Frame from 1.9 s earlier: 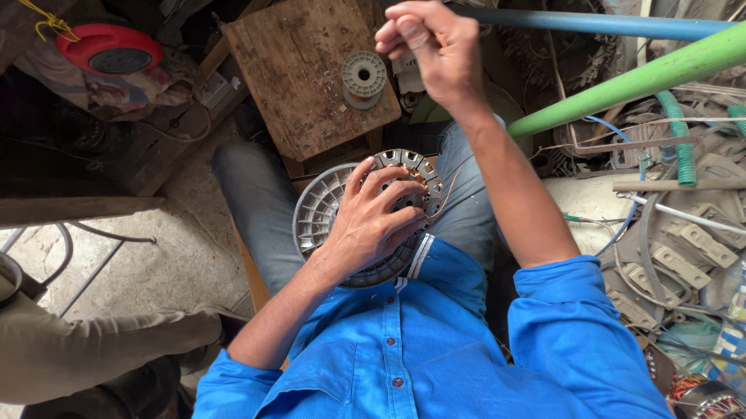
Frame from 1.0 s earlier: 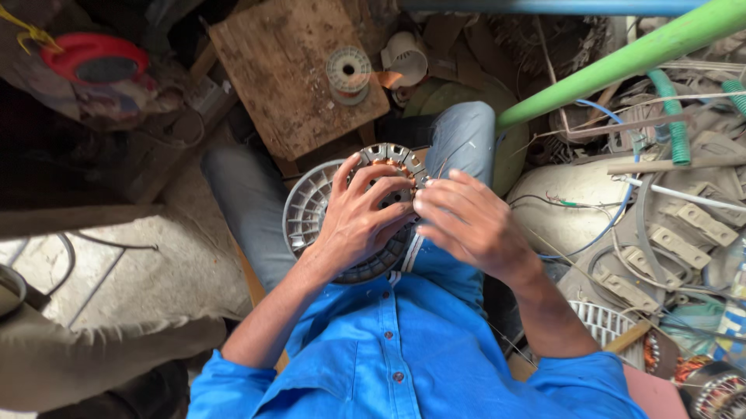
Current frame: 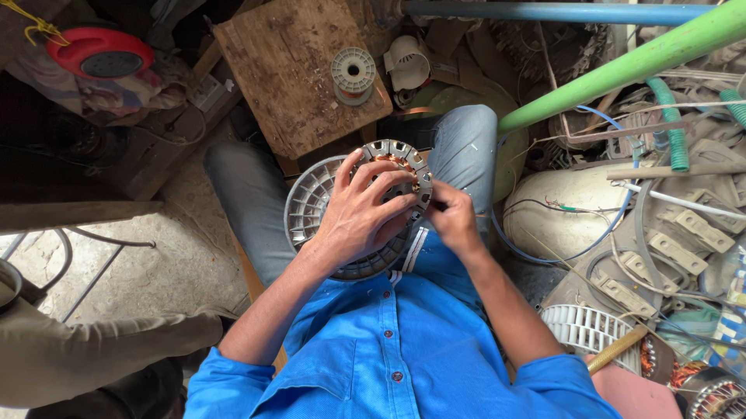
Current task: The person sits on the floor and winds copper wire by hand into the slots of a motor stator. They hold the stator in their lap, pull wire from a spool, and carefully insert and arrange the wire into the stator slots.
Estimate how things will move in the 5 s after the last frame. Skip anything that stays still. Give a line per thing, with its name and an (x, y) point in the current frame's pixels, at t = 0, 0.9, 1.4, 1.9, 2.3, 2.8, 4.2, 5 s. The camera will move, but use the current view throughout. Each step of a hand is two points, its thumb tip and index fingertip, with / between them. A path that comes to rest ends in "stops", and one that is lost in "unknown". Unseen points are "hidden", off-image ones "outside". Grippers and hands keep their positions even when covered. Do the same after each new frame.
thin copper wire: (430, 206) (417, 192) (430, 211) (426, 215) (433, 199) (439, 185) (434, 201) (417, 206)
right hand: (417, 206)/(413, 193) (420, 200)/(418, 195) (435, 214)/(434, 213) (429, 220)/(430, 223) (410, 201)/(403, 185) (447, 183)/(443, 187) (419, 196)/(413, 186) (419, 214)/(419, 207)

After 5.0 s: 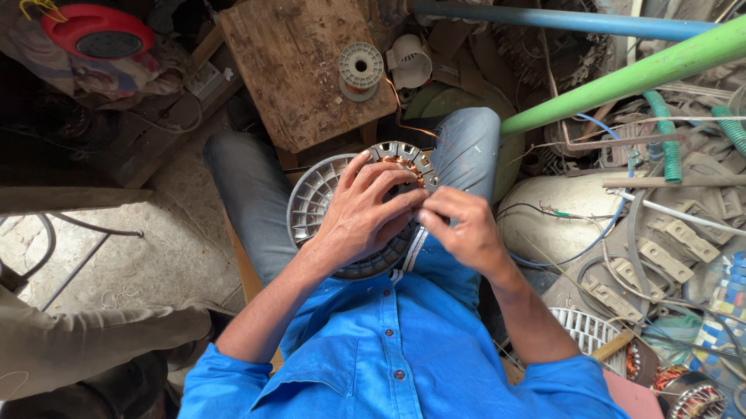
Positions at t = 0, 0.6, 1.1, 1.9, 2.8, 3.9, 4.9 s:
thin copper wire: (420, 206) (427, 213) (436, 174) (419, 198) (431, 208) (414, 193) (425, 220)
right hand: (421, 215)/(421, 207) (426, 219)/(421, 216) (411, 183)/(404, 173) (422, 207)/(420, 201) (416, 210)/(410, 196) (418, 199)/(419, 198) (427, 224)/(432, 224)

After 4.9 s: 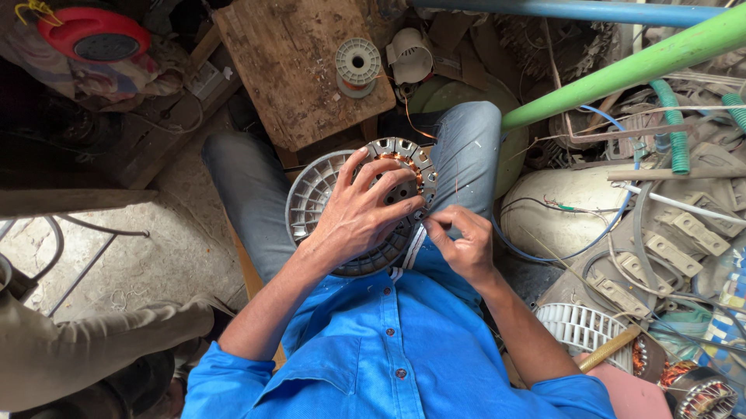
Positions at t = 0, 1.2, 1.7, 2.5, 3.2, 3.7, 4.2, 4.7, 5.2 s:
thin copper wire: (425, 216) (441, 177) (414, 196) (432, 205) (440, 182) (424, 208) (433, 206) (429, 204) (435, 194)
left hand: (398, 220)/(420, 200) (409, 206)/(418, 184) (410, 208)/(418, 180) (405, 213)/(415, 196) (409, 208)/(409, 190) (406, 212)/(422, 195) (402, 216)/(420, 196) stops
right hand: (427, 220)/(432, 221) (446, 181)/(444, 178) (417, 201)/(419, 196) (422, 208)/(413, 192) (443, 186)/(444, 183) (429, 214)/(431, 207) (437, 210)/(440, 206) (420, 203)/(409, 188) (412, 192)/(403, 176)

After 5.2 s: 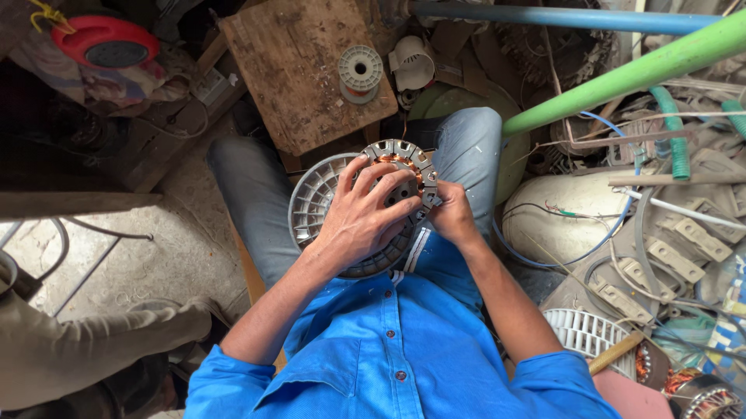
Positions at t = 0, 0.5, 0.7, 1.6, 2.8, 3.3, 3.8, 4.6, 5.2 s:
round motor stator with copper coils: (395, 183) (394, 182) (395, 181) (392, 192) (387, 197) (389, 198) (394, 193) (404, 191) (401, 188)
white plastic wire spool: (360, 73) (360, 73) (360, 73) (360, 73) hidden (426, 172) hidden hidden hidden
thin copper wire: (436, 198) (434, 190) (435, 188) (424, 159) (428, 153) (434, 155) (430, 158) (434, 166) (430, 178)
left hand: (402, 220)/(418, 201) (399, 247)/(415, 166) (395, 233)/(416, 166) (364, 108)/(369, 61) (413, 199)/(453, 168) (412, 212)/(452, 185) (405, 198)/(442, 172) (422, 234)/(412, 177) (423, 236)/(412, 176)
right hand: (414, 196)/(404, 180) (411, 191)/(404, 178) (414, 189)/(407, 176) (410, 186)/(403, 173) (412, 212)/(412, 201) (419, 213)/(417, 202) (424, 205)/(423, 196) (445, 170)/(440, 161) (434, 180)/(433, 176)

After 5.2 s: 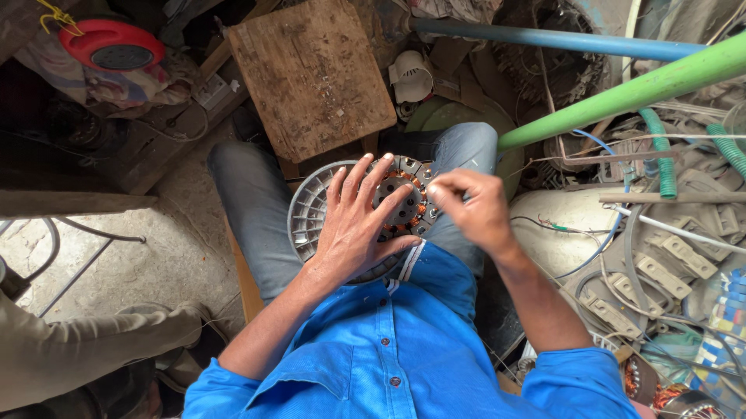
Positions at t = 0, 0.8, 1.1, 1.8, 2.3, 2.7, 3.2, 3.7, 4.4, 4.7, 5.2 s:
thin copper wire: (427, 189) (427, 216) (439, 221) (441, 200) (445, 193) (427, 216) (444, 216) (437, 184) (443, 191) (429, 204) (434, 216)
left hand: (419, 245)/(409, 186) (423, 242)/(430, 206) (421, 240)/(429, 212) (413, 237)/(424, 214) (416, 236)/(426, 214) (419, 231)/(430, 202) (419, 232)/(429, 209) (414, 231)/(425, 211) (416, 232)/(425, 211) (419, 231)/(421, 205) (420, 231)/(434, 206)
right hand: (430, 190)/(429, 186) (434, 220)/(436, 215) (446, 226)/(447, 220) (416, 208)/(406, 194) (451, 198)/(447, 195) (434, 223)/(430, 215) (448, 220)/(447, 218) (414, 197)/(406, 189) (449, 195)/(446, 192) (436, 205)/(435, 200) (441, 223)/(441, 213)

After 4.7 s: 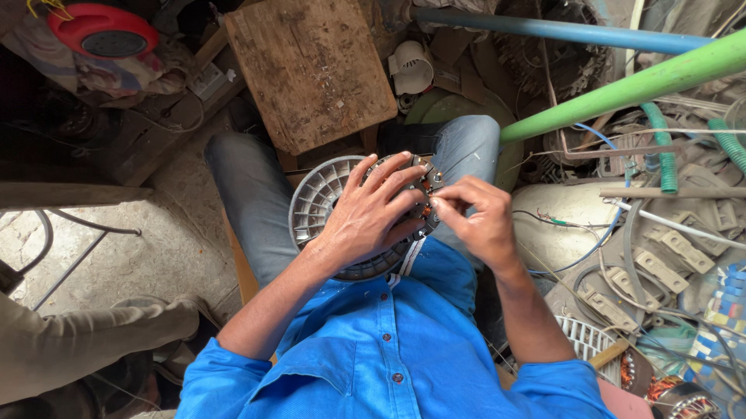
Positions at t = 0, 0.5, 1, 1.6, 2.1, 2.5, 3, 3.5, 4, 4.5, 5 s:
thin copper wire: (430, 198) (435, 211) (448, 208) (439, 174) (450, 180) (425, 198) (433, 211) (449, 208) (448, 199) (445, 178) (431, 200)
right hand: (438, 199)/(437, 195) (442, 218)/(442, 207) (453, 214)/(453, 209) (433, 187)/(430, 175) (457, 179)/(459, 179) (434, 200)/(434, 196) (440, 216)/(440, 209) (452, 211)/(454, 210) (435, 206)/(429, 196) (450, 181)/(448, 180) (438, 208)/(436, 200)

